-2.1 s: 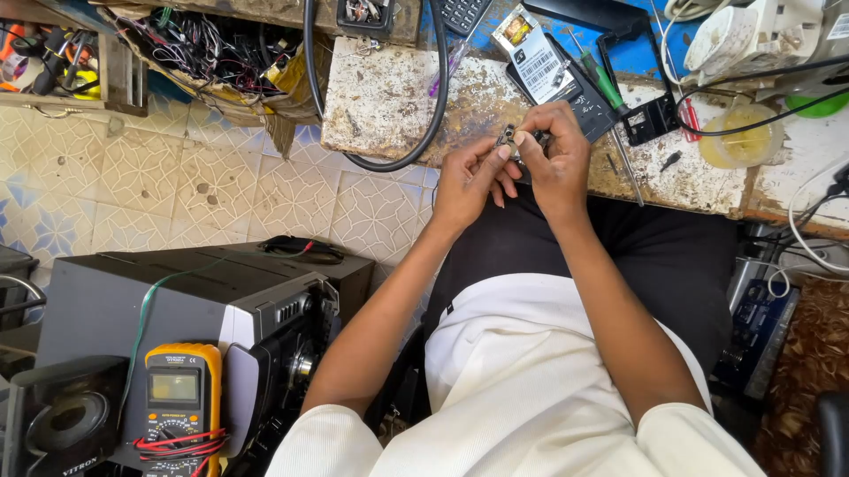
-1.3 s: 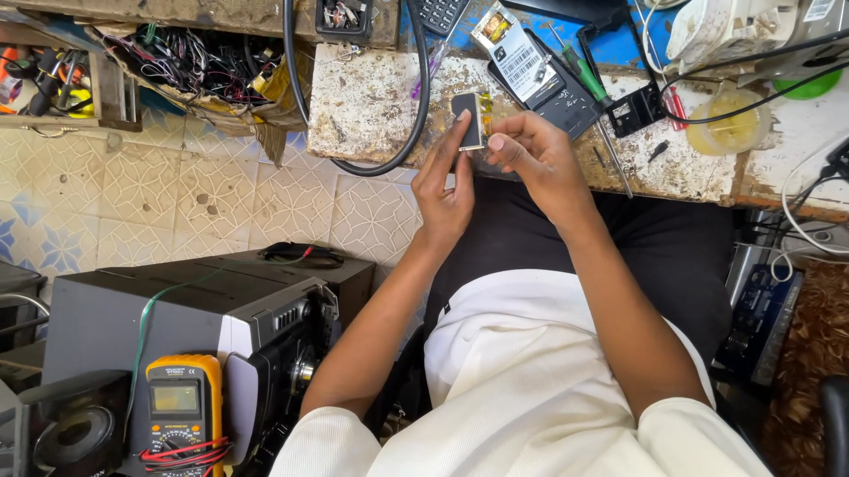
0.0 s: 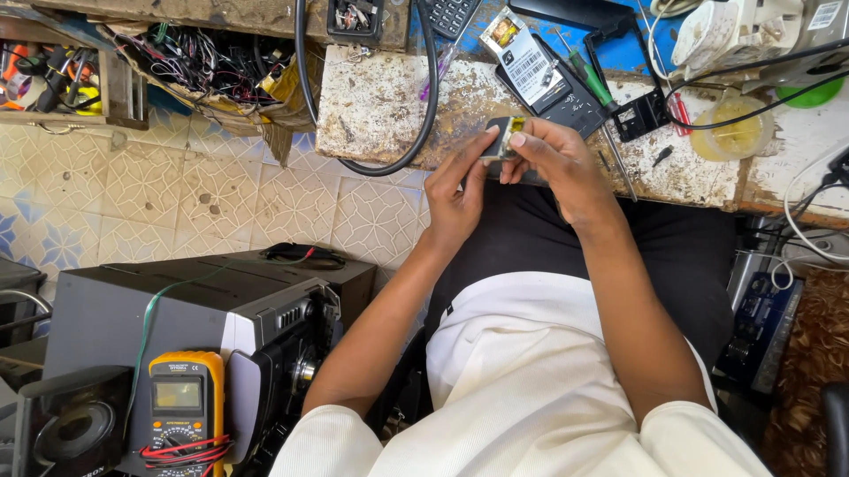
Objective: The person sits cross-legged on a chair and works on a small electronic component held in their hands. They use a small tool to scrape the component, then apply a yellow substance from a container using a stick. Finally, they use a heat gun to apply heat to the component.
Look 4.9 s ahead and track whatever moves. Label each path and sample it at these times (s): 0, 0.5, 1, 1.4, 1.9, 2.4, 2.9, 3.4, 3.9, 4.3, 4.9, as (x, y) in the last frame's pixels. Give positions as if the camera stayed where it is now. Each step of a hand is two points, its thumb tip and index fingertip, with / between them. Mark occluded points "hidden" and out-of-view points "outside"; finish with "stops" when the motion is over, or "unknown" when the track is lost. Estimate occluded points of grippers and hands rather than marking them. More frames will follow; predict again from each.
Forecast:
small phone circuit board with screen: (505, 140) (501, 166) (534, 192) (599, 220) (598, 217) (516, 171) (505, 159) (504, 163) (515, 160) stops
metal tweezers: (620, 162) (620, 162) (620, 162) (620, 162) (620, 162) (620, 162) (625, 142) (640, 134) (544, 170) (535, 178) (533, 174)
tiny component with orange flex cable: hidden hidden (534, 185) (604, 203) (609, 199) (518, 155) (503, 145) (507, 146) (511, 147) stops
left hand: (482, 153)/(490, 128) (492, 160)/(500, 163) (512, 190)/(526, 192) (577, 212)/(589, 218) (583, 216)/(591, 211) (506, 173)/(508, 184) (492, 161)/(499, 160) (491, 163)/(493, 168) (502, 161)/(505, 166) stops
right hand: (514, 139)/(508, 158) (503, 154)/(507, 141) (542, 168)/(532, 165) (617, 190)/(596, 179) (628, 186)/(606, 174) (672, 142)/(673, 149) (628, 157)/(640, 162) (676, 154)/(655, 134) (559, 181)/(556, 177) (544, 180)/(539, 171) (545, 175)/(540, 168)

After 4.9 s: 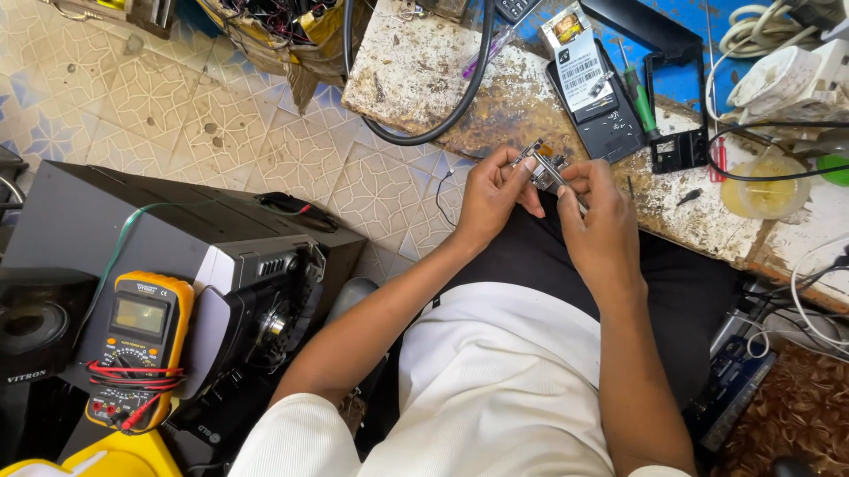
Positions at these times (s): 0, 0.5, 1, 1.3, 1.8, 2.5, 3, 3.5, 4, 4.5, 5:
small phone circuit board with screen: (544, 166) (546, 168) (544, 169) (544, 169) (543, 170) (542, 177) (539, 174) (540, 174) (544, 173) (550, 187) (554, 193)
metal tweezers: (560, 182) (564, 182) (563, 183) (566, 183) (561, 184) (562, 189) (563, 187) (566, 186) (588, 172) stops
left hand: (531, 162)/(536, 167) (533, 164)/(537, 170) (533, 164)/(537, 174) (532, 164)/(535, 175) (527, 162)/(540, 165) (528, 157)/(537, 184) (522, 153)/(536, 184) (521, 153)/(535, 182) (524, 151)/(535, 182) (541, 163)/(541, 197) (549, 171)/(543, 206)
right hand: (571, 187)/(568, 178) (573, 185)/(569, 176) (569, 185)/(566, 176) (570, 181)/(564, 174) (559, 185)/(563, 174) (556, 188)/(562, 184) (561, 185)/(564, 190) (564, 185)/(566, 181) (582, 174)/(589, 166) (562, 178)/(567, 168) (561, 185)/(563, 179)

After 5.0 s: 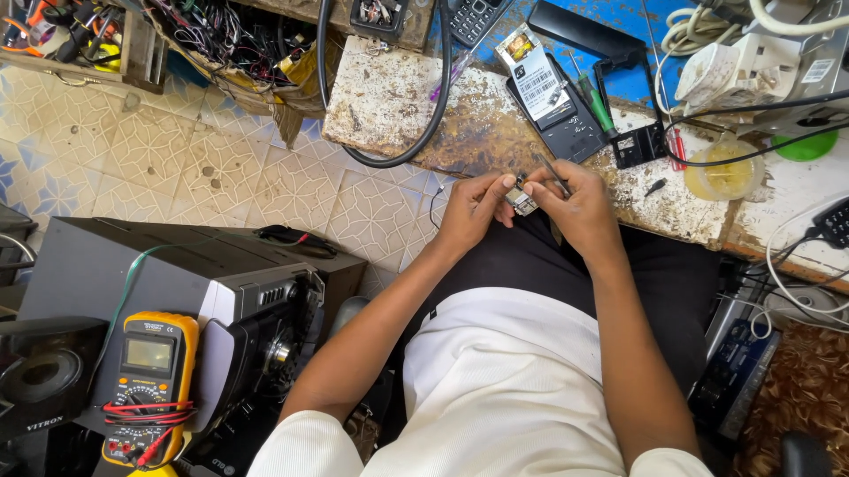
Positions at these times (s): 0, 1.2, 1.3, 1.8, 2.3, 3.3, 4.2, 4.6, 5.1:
right hand: (529, 188)/(530, 182) (528, 178)/(527, 180) (525, 187)/(526, 183) (523, 185)/(528, 182) (521, 181)/(525, 179) (522, 181)/(526, 180) (520, 192)/(518, 175) (529, 206)/(523, 189) (531, 188)/(526, 179)

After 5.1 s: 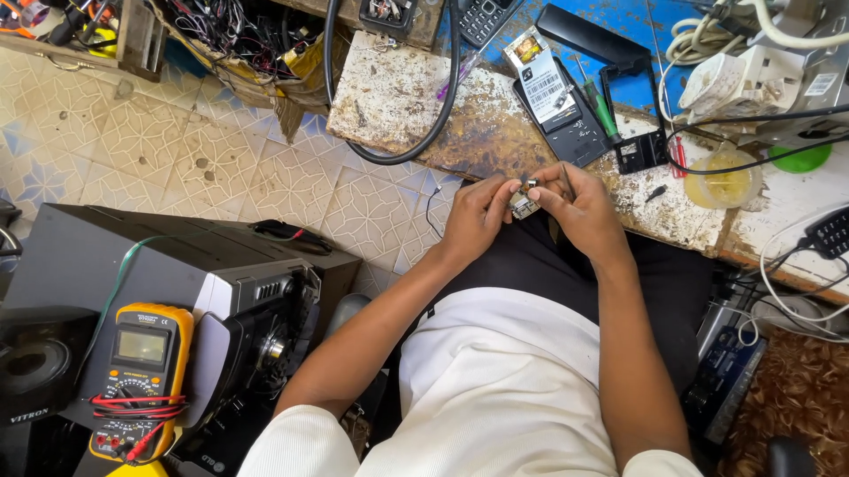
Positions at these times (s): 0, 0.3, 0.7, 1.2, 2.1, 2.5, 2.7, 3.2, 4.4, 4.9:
small phone circuit board with screen: (523, 200) (522, 203) (517, 200) (513, 197) (521, 182) (508, 171) (511, 173) (527, 184) (530, 213) (543, 222)
metal tweezers: (568, 183) (562, 194) (558, 197) (553, 197) (559, 219) (570, 190) (571, 186) (567, 192) (595, 205) (612, 215)
left hand: (517, 181)/(511, 211) (520, 185)/(513, 211) (512, 180)/(509, 209) (505, 177)/(506, 209) (515, 180)/(530, 151) (503, 172)/(507, 139) (508, 175)/(512, 138) (519, 185)/(521, 146) (523, 206)/(546, 199) (513, 212)/(557, 232)
right hand: (535, 190)/(530, 181) (533, 194)/(528, 189) (528, 189)/(525, 186) (524, 187)/(522, 183) (549, 187)/(549, 173) (532, 177)/(520, 168) (529, 182)/(517, 181) (532, 179)/(539, 199) (546, 206)/(563, 161) (569, 213)/(571, 213)

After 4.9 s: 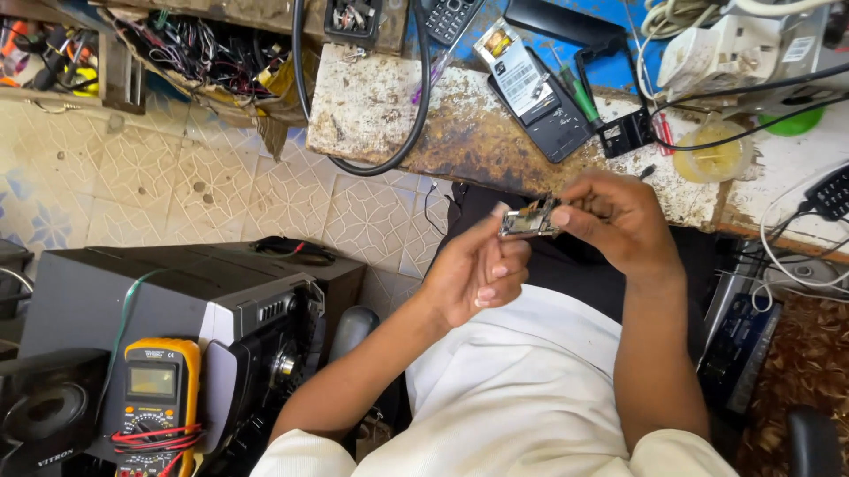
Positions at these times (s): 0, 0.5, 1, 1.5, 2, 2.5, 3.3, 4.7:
small phone circuit board with screen: (529, 221) (583, 274) (639, 350) (622, 394) (624, 394) (611, 354) (596, 343) (617, 339)
metal tweezers: (597, 208) (687, 273) (739, 347) (704, 355) (698, 367) (692, 341) (665, 338) (705, 318)
tiny component with orange flex cable: (533, 208) (585, 250) (652, 330) (644, 394) (646, 392) (634, 350) (617, 337) (632, 332)
left hand: (498, 214)/(545, 230) (592, 289)/(612, 249) (663, 371)/(670, 330) (643, 411)/(584, 426) (649, 410)/(595, 425) (635, 364)/(598, 368) (621, 353)/(576, 364) (627, 363)/(615, 348)
right hand: (554, 210)/(556, 209) (633, 274)/(604, 225) (726, 360)/(706, 315) (652, 376)/(635, 376) (658, 388)/(644, 382) (640, 356)/(640, 358) (620, 356)/(606, 332) (681, 326)/(629, 312)

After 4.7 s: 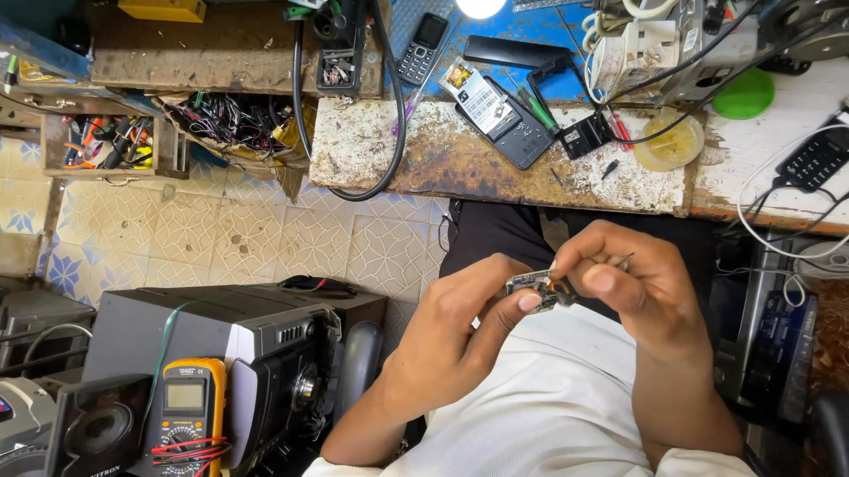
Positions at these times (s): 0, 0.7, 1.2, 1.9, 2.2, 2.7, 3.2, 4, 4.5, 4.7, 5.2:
small phone circuit board with screen: (537, 289) (536, 282) (535, 280) (537, 275) (536, 273) (529, 279) (527, 272) (506, 229) (521, 228) (521, 215) (538, 224)
metal tweezers: (616, 265) (608, 281) (602, 293) (606, 278) (600, 290) (614, 275) (639, 248) (565, 165) (578, 158) (594, 151) (605, 186)
tiny component with orange flex cable: (558, 286) hidden hidden hidden hidden (559, 269) (580, 257) (546, 159) (525, 131) stops
left hand: (529, 298)/(534, 295) (538, 298)/(537, 287) (538, 298)/(537, 284) (539, 292)/(534, 278) (535, 291)/(535, 278) (525, 286)/(522, 287) (522, 271)/(513, 286) (488, 236)/(503, 232) (503, 238)/(517, 237) (486, 233)/(517, 196) (492, 238)/(535, 201)
right hand: (591, 272)/(560, 273) (553, 287)/(566, 284) (553, 285)/(566, 288) (552, 279)/(561, 275) (551, 277)/(560, 280) (562, 275)/(573, 276) (593, 259)/(596, 252) (545, 160)/(552, 163) (566, 155)/(553, 140) (570, 144)/(558, 147) (578, 199)/(557, 201)

